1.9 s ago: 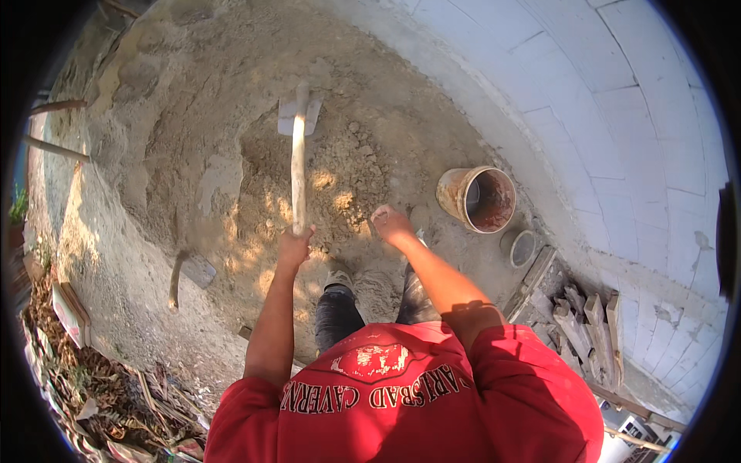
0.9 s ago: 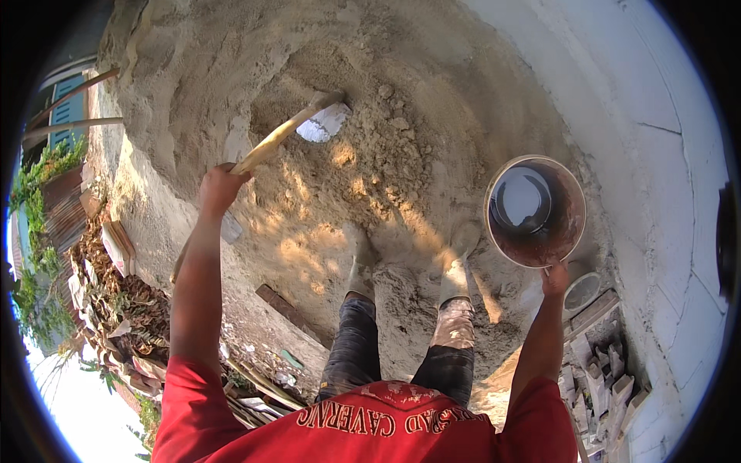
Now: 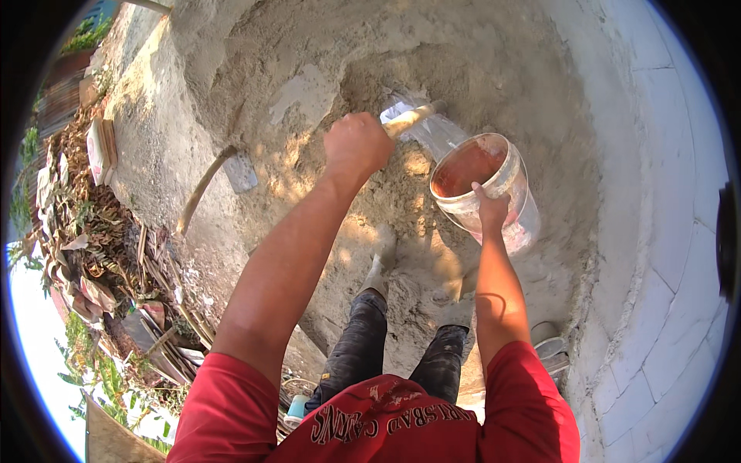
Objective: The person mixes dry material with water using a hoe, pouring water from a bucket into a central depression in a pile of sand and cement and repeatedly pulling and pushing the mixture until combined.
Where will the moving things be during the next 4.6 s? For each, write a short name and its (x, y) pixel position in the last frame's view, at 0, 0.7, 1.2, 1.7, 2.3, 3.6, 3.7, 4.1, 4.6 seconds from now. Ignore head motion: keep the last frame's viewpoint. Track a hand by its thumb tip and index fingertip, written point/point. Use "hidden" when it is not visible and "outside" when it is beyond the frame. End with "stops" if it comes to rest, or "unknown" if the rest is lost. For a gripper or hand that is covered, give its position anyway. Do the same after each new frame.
hoe with pale wooden handle: (403, 122) (425, 108) (427, 108) (435, 129) (466, 139) (421, 168) (425, 144) (431, 234) (406, 170)
stained white and orange bucket: (484, 191) (498, 187) (503, 186) (518, 200) (566, 273) (544, 299) stops
left hand: (379, 135)/(364, 132) (404, 123)/(380, 113) (399, 126)/(378, 113) (406, 159)/(386, 149) (435, 162)/(411, 153) (398, 297)/(395, 287) (408, 269)/(403, 259) (418, 351)/(411, 345) (383, 280)/(376, 269)
right hand: (473, 184)/(506, 194) (456, 169)/(486, 178) (448, 162)/(477, 170) (470, 188)/(496, 196) (558, 305)/(553, 300) (403, 194)/(414, 189) (412, 164)/(426, 161) (421, 262)/(434, 258) (390, 186)/(398, 189)

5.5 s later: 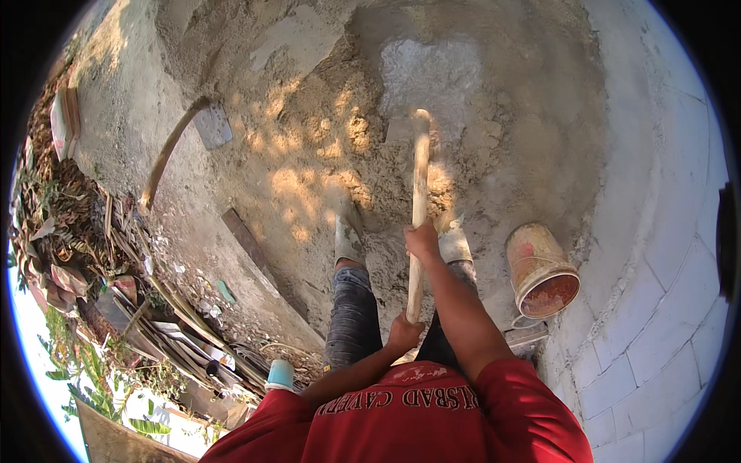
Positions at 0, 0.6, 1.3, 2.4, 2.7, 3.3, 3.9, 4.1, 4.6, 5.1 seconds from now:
hoe with pale wooden handle: (420, 197) (466, 167) (393, 156) (396, 217) (471, 169) (407, 215) (412, 232) (418, 224) (485, 122) (476, 98)
left hand: (423, 323)/(418, 318) (425, 283)/(419, 275) (388, 293)/(383, 290) (381, 332)/(377, 325) (415, 289)/(412, 279) (352, 326)/(347, 319) (350, 310)/(346, 301) (366, 332)/(357, 324) (434, 228)/(429, 218) (398, 207)/(395, 198)
right hand: (410, 225)/(422, 222) (449, 179)/(455, 181) (380, 181)/(396, 178) (386, 237)/(400, 233) (444, 193)/(454, 192) (380, 233)/(383, 237) (398, 228)/(401, 231) (392, 244)/(400, 242) (466, 134)/(475, 137) (448, 107)/(448, 112)

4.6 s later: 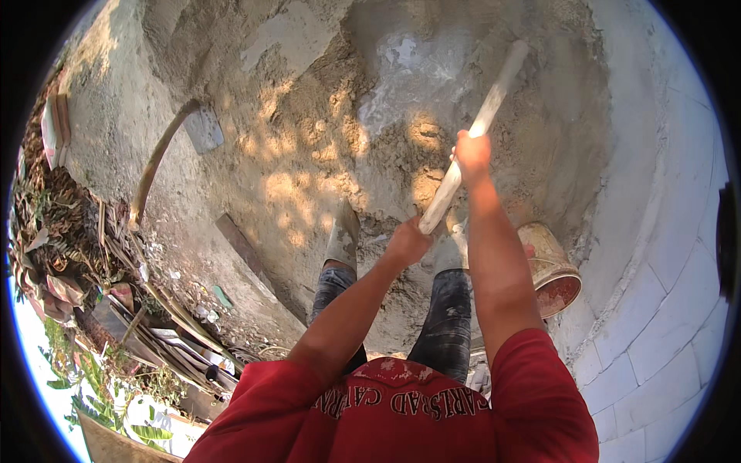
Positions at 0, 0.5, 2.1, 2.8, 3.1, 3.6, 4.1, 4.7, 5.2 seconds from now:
hoe with pale wooden handle: (482, 123) (472, 98) (426, 218) (376, 192) (421, 266) (462, 216) (424, 269) (419, 189) (408, 290)
left hand: (432, 235)/(426, 224) (393, 215)/(390, 206) (422, 334)/(414, 329) (413, 296)/(407, 296) (420, 373)/(412, 367) (397, 286)/(396, 278) (363, 362)/(359, 355) (384, 286)/(380, 279) (372, 381)/(367, 372)
right hand: (462, 135)/(471, 138) (443, 108)/(443, 113) (414, 249)/(419, 249) (375, 215)/(381, 217) (409, 297)/(412, 295) (447, 215)/(445, 219) (394, 292)/(403, 290) (413, 177)/(424, 178) (398, 293)/(411, 288)

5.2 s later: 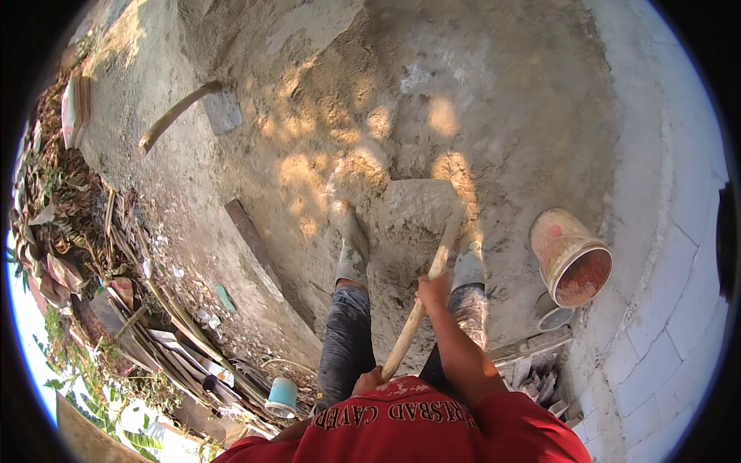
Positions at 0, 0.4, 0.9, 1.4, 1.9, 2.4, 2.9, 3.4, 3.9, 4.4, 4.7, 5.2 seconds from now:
hoe with pale wooden handle: (437, 269) (399, 127) (400, 261) (353, 149) (449, 285) (488, 129) (451, 288) (522, 218) (439, 308) (436, 212) (429, 239) (389, 306)
left hand: (391, 376)/(385, 368) (397, 259)/(385, 250) (408, 376)/(403, 368) (377, 268)/(367, 262) (439, 393)/(431, 385) (459, 213)/(455, 205) (401, 376)/(393, 370) (453, 310)/(450, 302) (380, 375)/(374, 368) (372, 322)/(365, 311) (400, 335)/(396, 331) (333, 397)/(330, 381)
right hand: (424, 275)/(438, 271) (378, 149)/(403, 138) (397, 277)/(410, 269) (347, 171)/(357, 169) (439, 301)/(448, 295) (478, 112)/(479, 118) (434, 294)/(445, 291) (503, 220)/(503, 225) (427, 306)/(429, 308) (415, 229)/(431, 227) (421, 245)/(430, 245) (399, 273)/(405, 274)

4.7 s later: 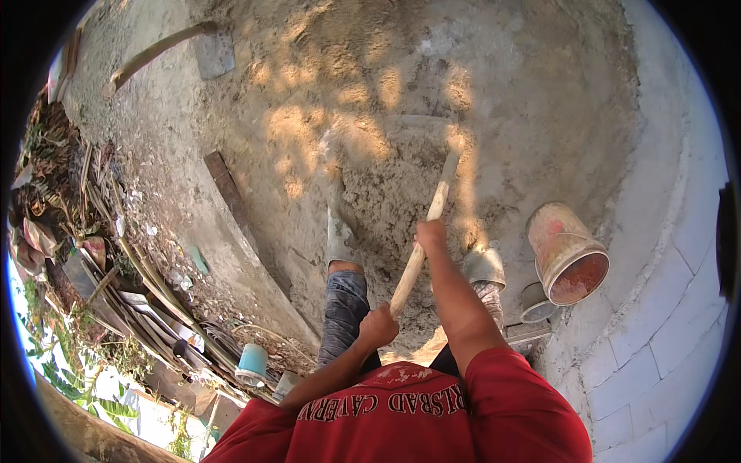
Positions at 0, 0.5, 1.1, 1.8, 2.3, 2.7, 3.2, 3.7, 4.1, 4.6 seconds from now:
hoe with pale wooden handle: (435, 213) (395, 288) (564, 12) (447, 90) (534, 145) (550, 160) (564, 176) (462, 218) (438, 192) (436, 362)
left hand: (393, 317)/(388, 311) (320, 389)/(317, 368) (393, 365)/(397, 361) (534, 376)/(538, 369) (538, 379)/(542, 374) (489, 396)/(489, 389) (518, 390)/(519, 379) (534, 332)/(534, 308) (479, 277)/(477, 271) (454, 420)/(449, 412)
right hand: (423, 218)/(433, 219) (405, 249)/(411, 251) outside (470, 106)/(484, 100) (549, 148)/(562, 144) (648, 204)/(653, 195) (569, 177)/(578, 174) (457, 198)/(471, 199) (430, 170)/(439, 172) (436, 351)/(439, 349)

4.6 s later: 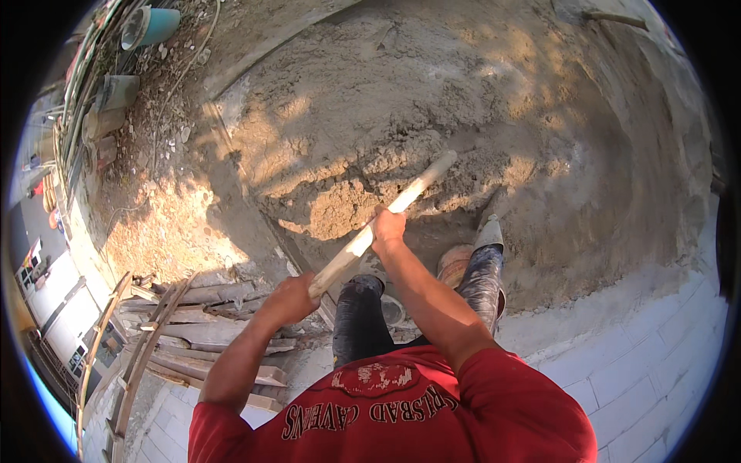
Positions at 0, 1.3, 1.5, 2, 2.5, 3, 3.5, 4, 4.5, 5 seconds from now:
hoe with pale wooden handle: (396, 208) (375, 244) (480, 224) (415, 241) (404, 234) (552, 109) (379, 118) (517, 69) (370, 161) (522, 142)
left hand: (318, 296)/(315, 280) (290, 341)/(286, 327) (418, 313)/(411, 299) (391, 307)/(387, 303) (346, 343)/(342, 326) (514, 142)/(510, 138) (276, 223)/(270, 204) (496, 141)/(482, 131) (305, 283)/(296, 274) (499, 225)/(489, 218)
right hand: (380, 205)/(383, 207) (349, 249)/(357, 250) (458, 224)/(465, 226) (409, 234)/(410, 236) (384, 248)/(389, 250) (541, 104)/(539, 108) (351, 126)/(352, 133) (505, 74)/(508, 79) (344, 182)/(350, 185) (511, 146)/(511, 149)

